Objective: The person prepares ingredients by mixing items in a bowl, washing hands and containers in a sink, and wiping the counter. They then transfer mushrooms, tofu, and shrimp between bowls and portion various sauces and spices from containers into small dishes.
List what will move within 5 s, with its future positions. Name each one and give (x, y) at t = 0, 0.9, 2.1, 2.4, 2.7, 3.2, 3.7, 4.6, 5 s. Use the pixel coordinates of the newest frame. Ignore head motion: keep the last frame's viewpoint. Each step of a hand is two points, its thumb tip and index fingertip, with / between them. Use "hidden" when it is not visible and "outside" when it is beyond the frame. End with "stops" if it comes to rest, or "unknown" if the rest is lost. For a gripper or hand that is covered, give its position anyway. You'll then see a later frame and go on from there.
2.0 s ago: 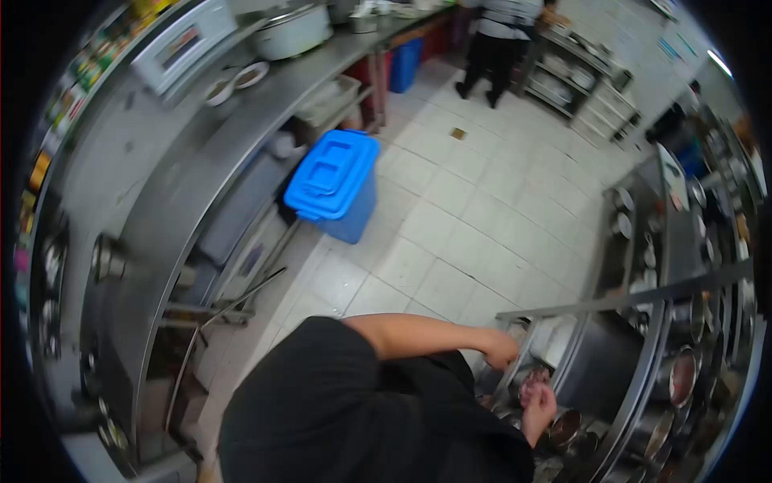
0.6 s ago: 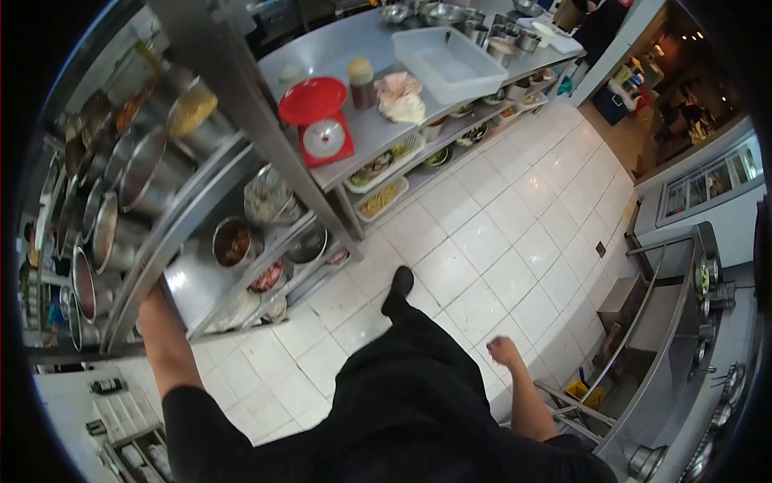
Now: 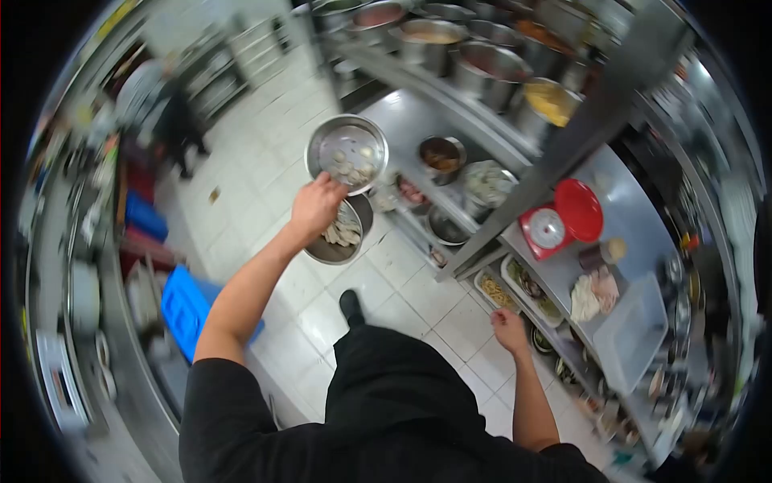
steel pot for round white slices: (346, 153) outside outside outside outside outside outside stops
steel pot for pale strips: (339, 231) outside outside outside outside outside outside outside outside
left hand: (335, 200)/(339, 196) outside unknown
right hand: (494, 315)/(495, 316) outside outside outside outside outside outside outside outside

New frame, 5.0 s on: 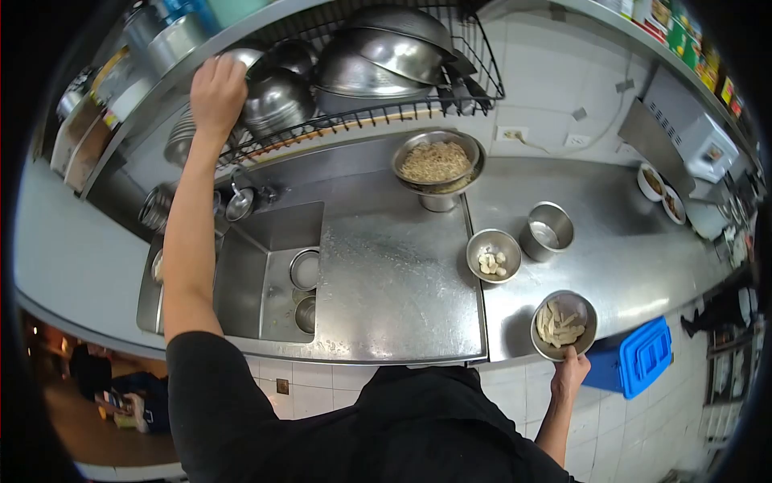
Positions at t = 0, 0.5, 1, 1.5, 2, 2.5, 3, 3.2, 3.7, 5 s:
steel pot for round white slices: (546, 231) (546, 231) (546, 231) (546, 231) (552, 214) (595, 287) (550, 260) (550, 260) (550, 260) (434, 277)
steel pot for pale strips: (563, 326) (555, 294) (572, 239) (559, 309) (539, 312) (544, 312) (505, 309) (487, 300) (434, 279) (323, 311)
small steel bowl for round white slices: (493, 256) (493, 256) (493, 256) (493, 256) (487, 243) (493, 237) stops
small steel bowl for pale strips: (244, 63) (454, 275) (548, 280) (485, 246) (481, 234) (493, 231) stops
left hand: (244, 80)/(245, 72) (421, 272)/(422, 259) (538, 263)/(537, 248) (466, 259)/(459, 247) (473, 252)/(462, 247) (539, 293)/(544, 277) (486, 312)/(478, 319) (464, 309)/(456, 316) (403, 279)/(398, 284) (319, 284)/(326, 270)
right hand: (567, 347)/(565, 340) (564, 326)/(563, 335) (592, 259)/(601, 269) (581, 305)/(582, 312) (573, 231)/(571, 234) (613, 304)/(610, 307) (532, 308)/(531, 305) (458, 310)/(457, 306) (416, 289)/(415, 281) (449, 280)/(449, 282)

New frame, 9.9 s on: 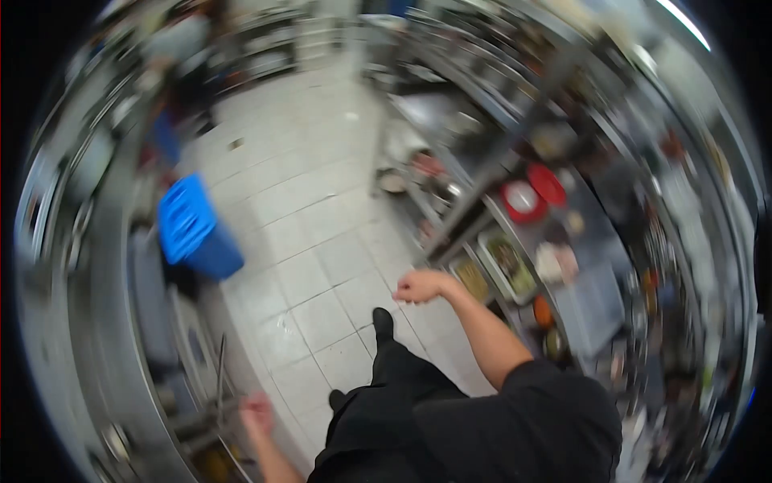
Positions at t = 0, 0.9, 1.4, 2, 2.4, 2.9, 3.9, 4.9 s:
steel pot of brown tofu: hidden hidden (457, 120) (439, 111) (209, 237) (87, 328) (72, 315) hidden
steel pot of shrimp: hidden (460, 129) (474, 144) (490, 163) (394, 153) (249, 159) (68, 284) hidden
left hand: (247, 400)/(254, 399) (454, 126)/(451, 125) (475, 119)/(470, 118) (424, 117)/(422, 122) (210, 251)/(211, 254) (89, 334)/(91, 337) (116, 429)/(123, 441) unknown
right hand: (396, 295)/(409, 298) (519, 148)/(514, 150) (517, 152)/(511, 152) (462, 151)/(477, 150) (456, 161)/(467, 165) (259, 154)/(262, 158) (76, 294)/(82, 295) unknown

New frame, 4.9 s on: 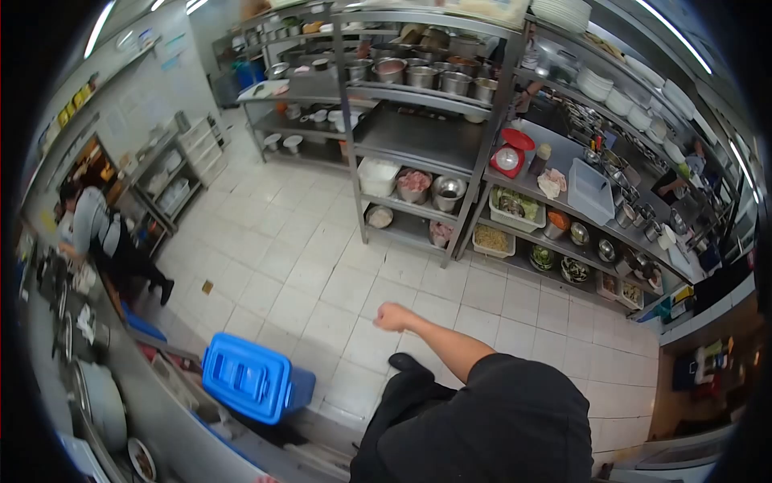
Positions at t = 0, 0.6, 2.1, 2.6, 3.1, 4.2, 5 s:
four steel pots of peppers, onion and greens: (378, 68) (378, 68) (391, 65) (391, 67) (396, 67) (394, 66) (346, 70)
four steel pots of chili, garlic and ginger: (454, 80) (454, 80) (443, 71) (447, 74) (450, 74) (451, 72) (417, 67)

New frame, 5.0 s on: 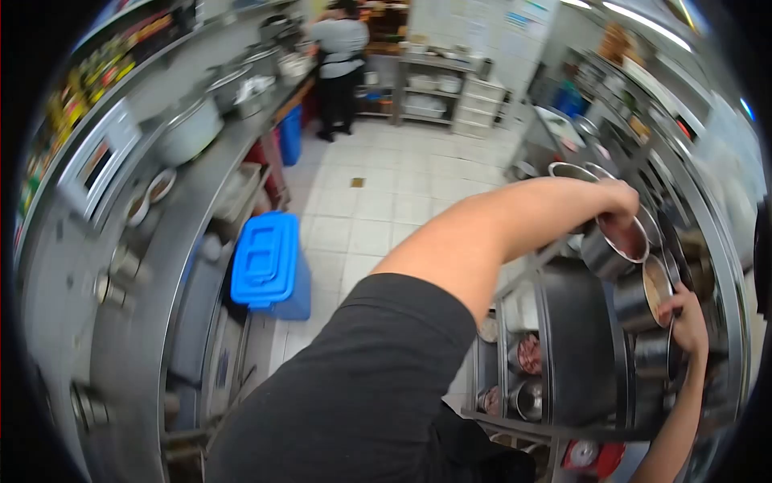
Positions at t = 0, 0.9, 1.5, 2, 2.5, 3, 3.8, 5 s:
four steel pots of peppers, onion and greens: (606, 215) (182, 256) (108, 386) (109, 380) hidden hidden hidden hidden
four steel pots of chili, garlic and ginger: (654, 320) (251, 234) (112, 334) (115, 330) hidden hidden hidden hidden
left hand: (610, 224)/(615, 219) (185, 259)/(189, 241) (111, 383)/(106, 376) (114, 374)/(108, 372) (148, 283)/(147, 274) (325, 429)/(332, 426) (660, 298)/(658, 300) (692, 285)/(683, 285)
right hand: (666, 322)/(663, 319) (272, 235)/(254, 246) (118, 334)/(118, 340) (120, 332)/(120, 339) (206, 319)/(206, 318) (346, 436)/(348, 437) (679, 358)/(691, 356) (711, 352)/(714, 356)

